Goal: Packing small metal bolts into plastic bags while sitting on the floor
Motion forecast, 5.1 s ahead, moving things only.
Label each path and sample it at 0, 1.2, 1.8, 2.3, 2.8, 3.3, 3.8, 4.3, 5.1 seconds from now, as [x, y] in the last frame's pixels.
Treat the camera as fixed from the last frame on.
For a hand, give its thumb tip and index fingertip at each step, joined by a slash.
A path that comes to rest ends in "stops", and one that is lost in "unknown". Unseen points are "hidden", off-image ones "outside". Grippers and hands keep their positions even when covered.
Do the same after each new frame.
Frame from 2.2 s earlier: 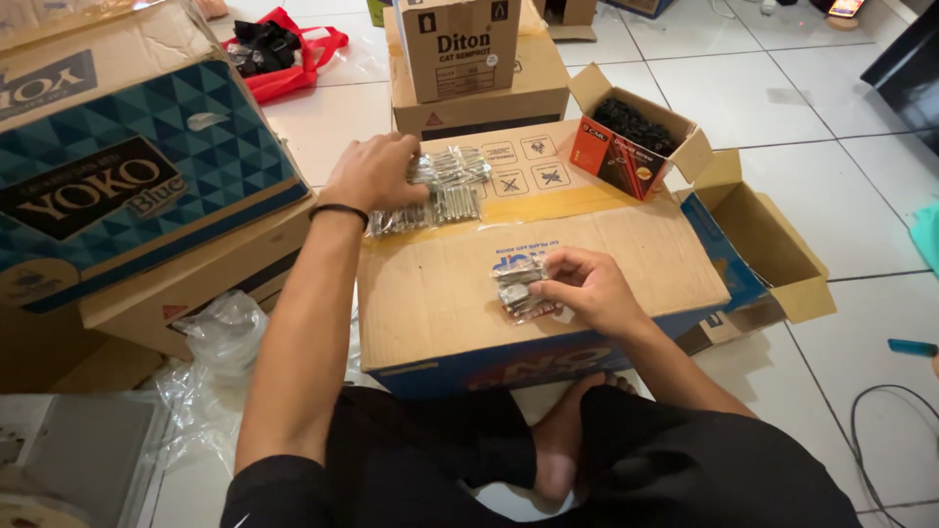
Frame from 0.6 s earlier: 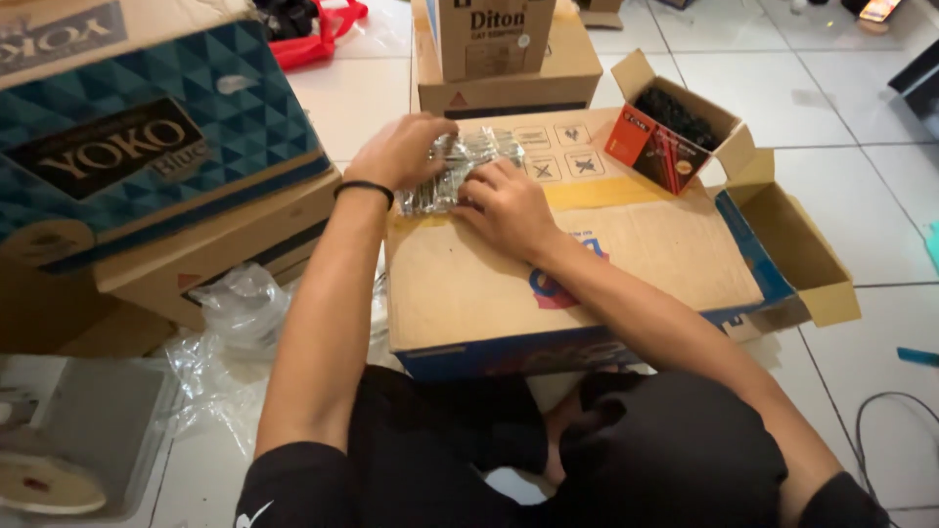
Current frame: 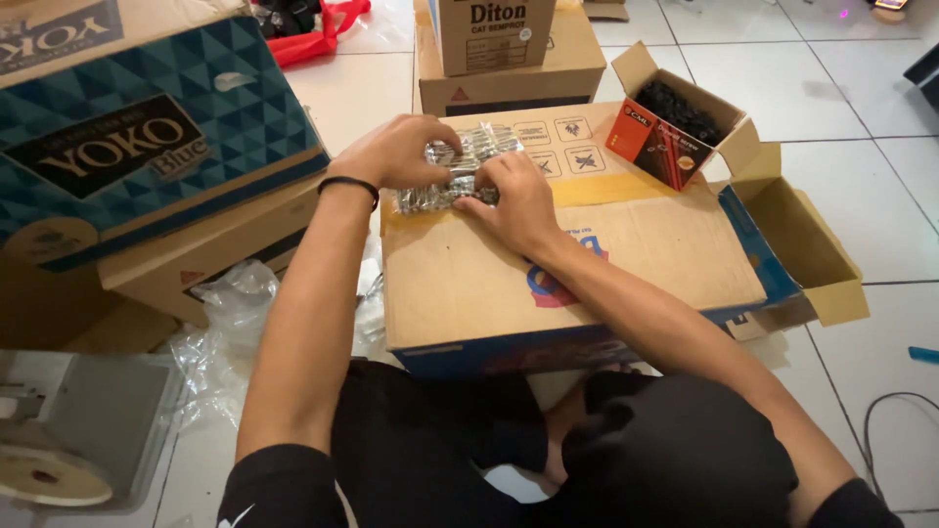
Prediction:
small clear plastic bag: hidden hidden hidden hidden hidden hidden [235, 414] [539, 167] [580, 168]
left hand: [448, 176]/[459, 152] [507, 169]/[493, 123] [418, 133]/[418, 126] [374, 371]/[362, 372] [342, 353]/[339, 341] [306, 446]/[286, 426] [210, 411]/[235, 420] [562, 185]/[553, 160] [570, 170]/[555, 150]
right hand: [459, 205]/[479, 186] [516, 129]/[527, 124] [512, 148]/[507, 147] [614, 265]/[612, 239] [623, 262]/[616, 250] [612, 271]/[607, 256] [618, 268]/[610, 252] [641, 240]/[626, 225] [611, 173]/[615, 162]

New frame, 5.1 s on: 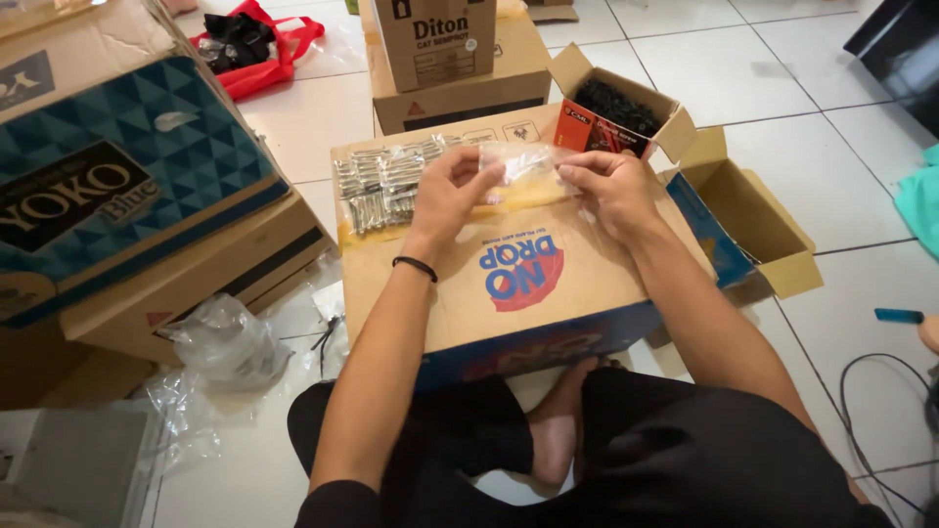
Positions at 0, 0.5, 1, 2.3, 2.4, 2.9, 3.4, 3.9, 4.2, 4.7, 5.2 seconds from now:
small clear plastic bag: [525, 169] [531, 179] [534, 191] [534, 190] [527, 186] [532, 194] [536, 205] [536, 210] [526, 205] [516, 202] [513, 203]
left hand: [512, 172]/[497, 154] [509, 164]/[487, 142] [524, 173]/[519, 174] [517, 191]/[510, 184] [511, 199]/[507, 178] [518, 218]/[522, 182] [522, 217]/[526, 183] [521, 225]/[535, 183] [516, 223]/[525, 185] stops
right hand: [557, 171]/[560, 159] [561, 164]/[567, 159] [552, 186]/[552, 165] [552, 183]/[553, 206] [542, 196]/[546, 196] [541, 203]/[535, 183] [536, 215]/[534, 204] [526, 225]/[523, 213] [554, 213]/[550, 196] [725, 250]/[721, 235] [711, 254]/[716, 247]

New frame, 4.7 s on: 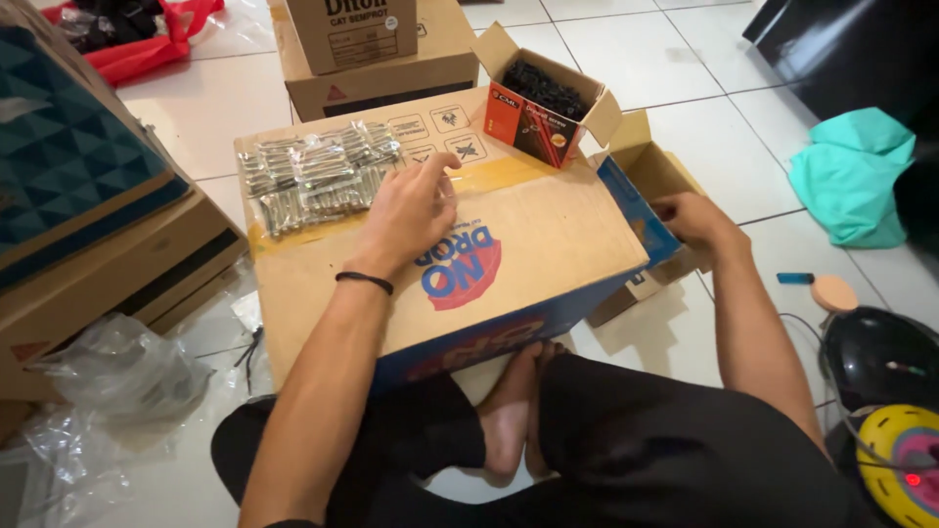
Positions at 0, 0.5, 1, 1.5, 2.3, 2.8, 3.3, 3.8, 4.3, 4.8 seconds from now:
small metal bolt: hidden hidden hidden hidden [668, 167] [539, 110] [542, 239] [546, 236] [554, 223] [549, 190]
left hand: [451, 208]/[458, 167] [450, 207]/[455, 170] [450, 209]/[455, 171] [451, 211]/[457, 175] [457, 202]/[464, 177] [456, 208]/[469, 181] [463, 212]/[477, 170] [457, 206]/[461, 163] [462, 202]/[467, 153] [457, 202]/[470, 150]
right hand: [651, 226]/[647, 212] [639, 230]/[643, 223] [640, 228]/[640, 224] [645, 203]/[644, 194] [669, 161]/[672, 158] [542, 115]/[541, 105] [541, 223]/[540, 220] [542, 227]/[540, 224] [556, 212]/[553, 209] [548, 183]/[543, 174]

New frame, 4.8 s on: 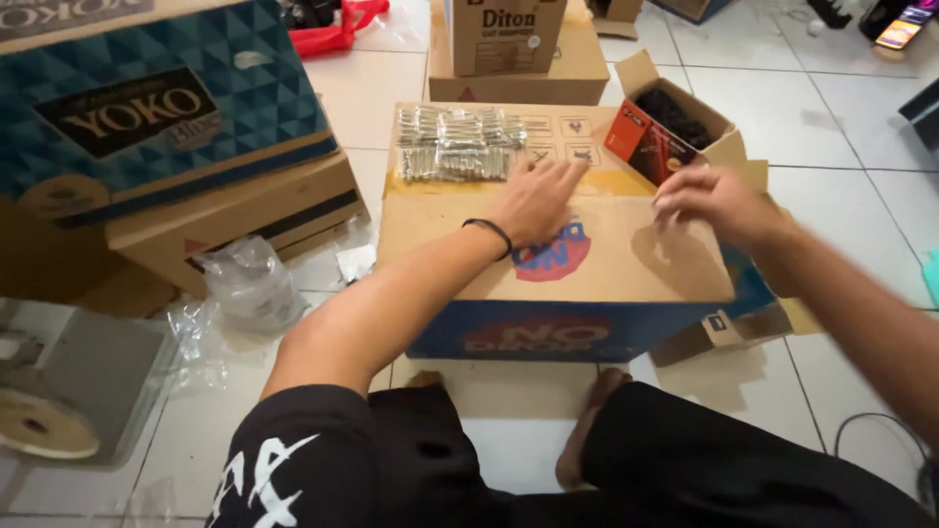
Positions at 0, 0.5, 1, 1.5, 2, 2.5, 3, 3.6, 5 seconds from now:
small clear plastic bag: hidden [572, 164] [580, 163] [580, 163] [571, 198] [509, 206] [554, 207] [620, 178] [584, 187]
small metal bolt: [657, 210] [608, 158] [613, 159] [606, 159] [578, 181] hidden hidden [565, 199] [535, 188]
left hand: [562, 205]/[589, 160] [548, 198]/[560, 150] [549, 198]/[567, 149] [532, 185]/[567, 144] [561, 189]/[573, 150] [579, 243]/[604, 169] [506, 180]/[507, 176] [579, 215]/[586, 207] [544, 201]/[538, 210]
right hand: [658, 203]/[655, 194] [619, 143]/[619, 139] [619, 153]/[630, 146] [613, 154]/[629, 142] [574, 190]/[580, 171] [579, 206]/[575, 244] [593, 188]/[586, 196] [646, 169]/[642, 177] [757, 248]/[753, 250]

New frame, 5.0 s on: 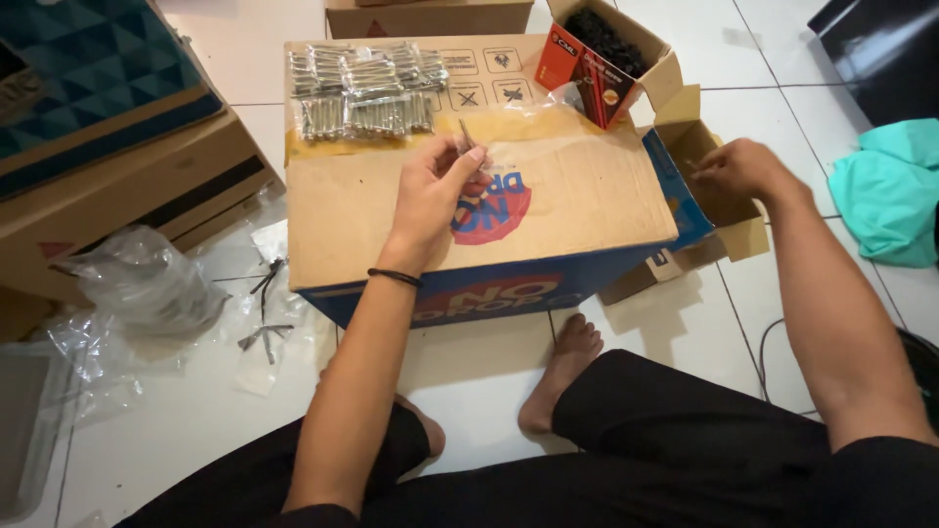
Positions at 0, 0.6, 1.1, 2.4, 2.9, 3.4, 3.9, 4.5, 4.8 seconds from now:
small clear plastic bag: [521, 129] [525, 125] [524, 123] [525, 136] [522, 157] [509, 165] [509, 165] [532, 157] [541, 153]
small metal bolt: [467, 136] [467, 135] [467, 133] [470, 136] [484, 147] [484, 165] [474, 154] stops
small metal bolt: hidden [725, 144] [685, 26] [541, 142] [502, 155] [493, 165] [482, 154] stops
left hand: [479, 151]/[474, 161] [481, 150]/[479, 157] [481, 150]/[477, 158] [484, 153]/[481, 146] [503, 168]/[496, 149] [508, 189]/[497, 177] [502, 169]/[487, 168] [494, 174]/[486, 166] [502, 171]/[491, 163]
right hand: [696, 174]/[691, 177] [735, 148]/[721, 151] outside [594, 91]/[561, 107] [536, 182]/[518, 139] [527, 163]/[514, 143] [552, 167]/[524, 139] [691, 204]/[687, 203] [685, 199]/[690, 189]

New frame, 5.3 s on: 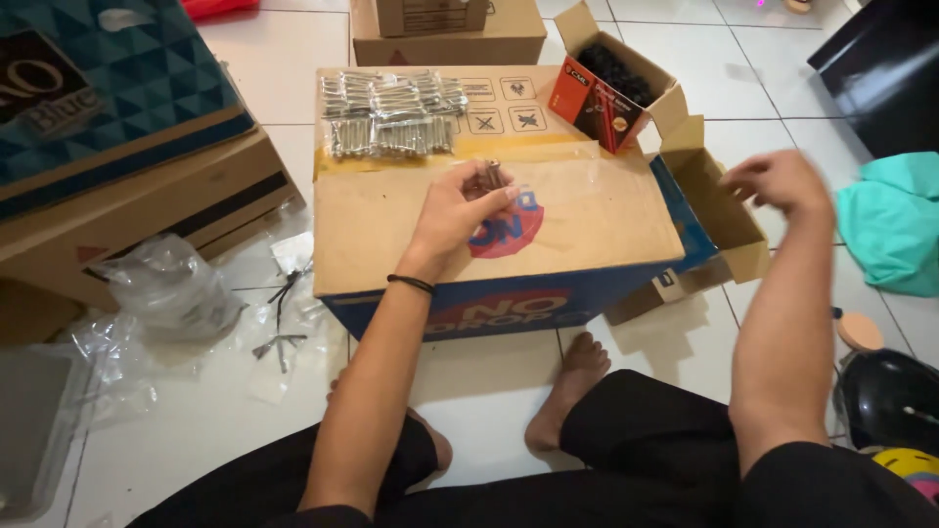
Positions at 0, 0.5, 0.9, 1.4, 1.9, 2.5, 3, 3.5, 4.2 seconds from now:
small clear plastic bag: [543, 170] [548, 171] [543, 170] [533, 173] [530, 179] [529, 175] [524, 174] [522, 179] [534, 174]
small metal bolt: hidden [643, 139] [601, 154] [554, 163] [526, 180] [532, 188] [527, 181] [522, 185] [506, 175]
left hand: [516, 191]/[510, 183] [498, 179]/[506, 177] [496, 177]/[503, 173] [495, 172]/[499, 166] [514, 185]/[511, 174] [512, 182]/[512, 171] [521, 193]/[511, 172] [525, 193]/[515, 178] [520, 188]/[505, 177]
right hand: [738, 184]/[723, 182] [646, 131]/[655, 88] [607, 142]/[609, 114] [584, 163]/[558, 152] [551, 208]/[525, 173] [540, 190]/[536, 172] [532, 186]/[543, 173] [529, 197]/[527, 172] [545, 191]/[539, 177]

